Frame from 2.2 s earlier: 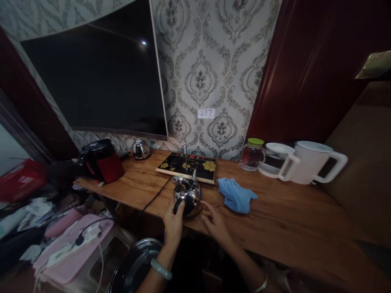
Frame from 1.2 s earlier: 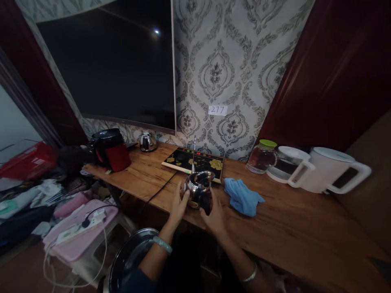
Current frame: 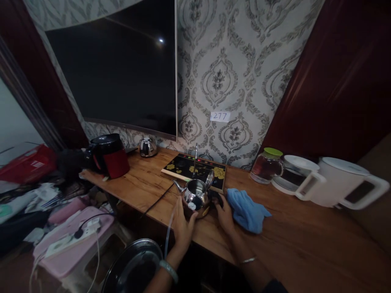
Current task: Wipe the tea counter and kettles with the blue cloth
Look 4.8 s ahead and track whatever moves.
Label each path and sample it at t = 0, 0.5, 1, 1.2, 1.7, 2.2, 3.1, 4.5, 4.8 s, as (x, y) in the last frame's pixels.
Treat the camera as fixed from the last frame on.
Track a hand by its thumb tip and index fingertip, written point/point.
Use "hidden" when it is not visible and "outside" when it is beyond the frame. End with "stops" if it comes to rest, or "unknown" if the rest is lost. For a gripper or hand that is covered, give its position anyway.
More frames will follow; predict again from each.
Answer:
left hand: (194, 210)/(181, 196) (195, 209)/(181, 195) (181, 202)/(176, 191) (168, 172)/(170, 164) (185, 155)/(187, 152) (186, 159)/(189, 159) (178, 157)/(183, 152) (176, 201)/(176, 195) (171, 199)/(172, 207)
right hand: (215, 198)/(213, 192) (216, 198)/(215, 192) (216, 199)/(215, 193) (215, 199)/(214, 194) (215, 203)/(213, 198) (216, 203)/(215, 200) (216, 200)/(214, 197) stops

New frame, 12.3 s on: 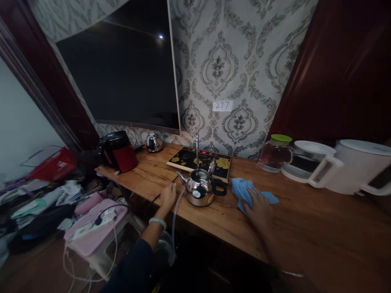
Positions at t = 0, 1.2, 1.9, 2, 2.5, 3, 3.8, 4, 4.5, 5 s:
left hand: (174, 183)/(176, 189) (178, 189)/(178, 189) (182, 187)/(180, 182) (182, 188)/(181, 181) (183, 191)/(184, 188) (184, 191)/(185, 187) (184, 190)/(186, 187) (184, 190)/(186, 187) (184, 189)/(186, 187) (175, 190)/(178, 185)
right hand: (246, 199)/(246, 189) (246, 199)/(246, 189) (246, 198)/(249, 187) (246, 198)/(251, 186) (223, 192)/(222, 185) stops

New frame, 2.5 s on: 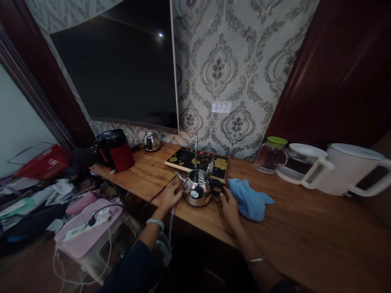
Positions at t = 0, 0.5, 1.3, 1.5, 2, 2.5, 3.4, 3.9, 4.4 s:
left hand: (181, 191)/(182, 189) (182, 191)/(183, 187) (183, 191)/(184, 188) (183, 190)/(184, 187) (182, 189)/(184, 187) (173, 190)/(176, 185) (178, 221)/(180, 212) (154, 213)/(152, 202) (167, 197)/(171, 190)

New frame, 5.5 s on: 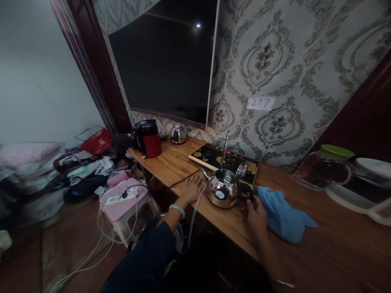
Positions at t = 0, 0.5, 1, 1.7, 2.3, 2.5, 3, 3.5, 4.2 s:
left hand: (203, 186)/(203, 178) (203, 183)/(203, 178) (179, 185)/(180, 186) (197, 200)/(204, 193) (199, 211)/(204, 196) (198, 217)/(203, 201) (184, 198)/(188, 190) (181, 188)/(184, 187) (193, 182)/(196, 183)
right hand: (247, 198)/(247, 192) (247, 198)/(247, 192) (247, 197)/(247, 193) (248, 197)/(247, 193) (248, 197)/(248, 192) (248, 197)/(248, 192) (248, 198)/(248, 192) (247, 197)/(246, 192) (254, 205)/(255, 194)

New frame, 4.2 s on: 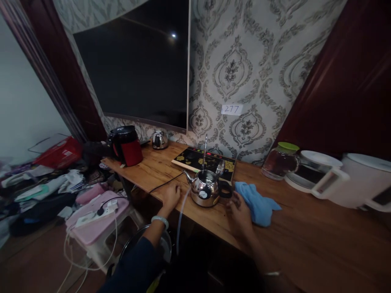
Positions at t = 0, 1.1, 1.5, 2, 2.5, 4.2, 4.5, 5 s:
blue cloth: (257, 204) (242, 237) (179, 233) (173, 183) (179, 184) (140, 170) (162, 164) (147, 165)
left hand: (178, 187)/(180, 188) (175, 188)/(178, 188) (181, 229)/(186, 217) (177, 185)/(171, 175) (185, 184)/(186, 178) (146, 170)/(145, 168) (165, 167)/(163, 161) (152, 169)/(149, 166)
right hand: (233, 200)/(233, 191) (250, 245)/(247, 234) (183, 250)/(186, 216) (246, 221)/(243, 215) (255, 226)/(251, 223) (254, 231)/(252, 227) (256, 235)/(254, 230) (258, 236)/(255, 228)

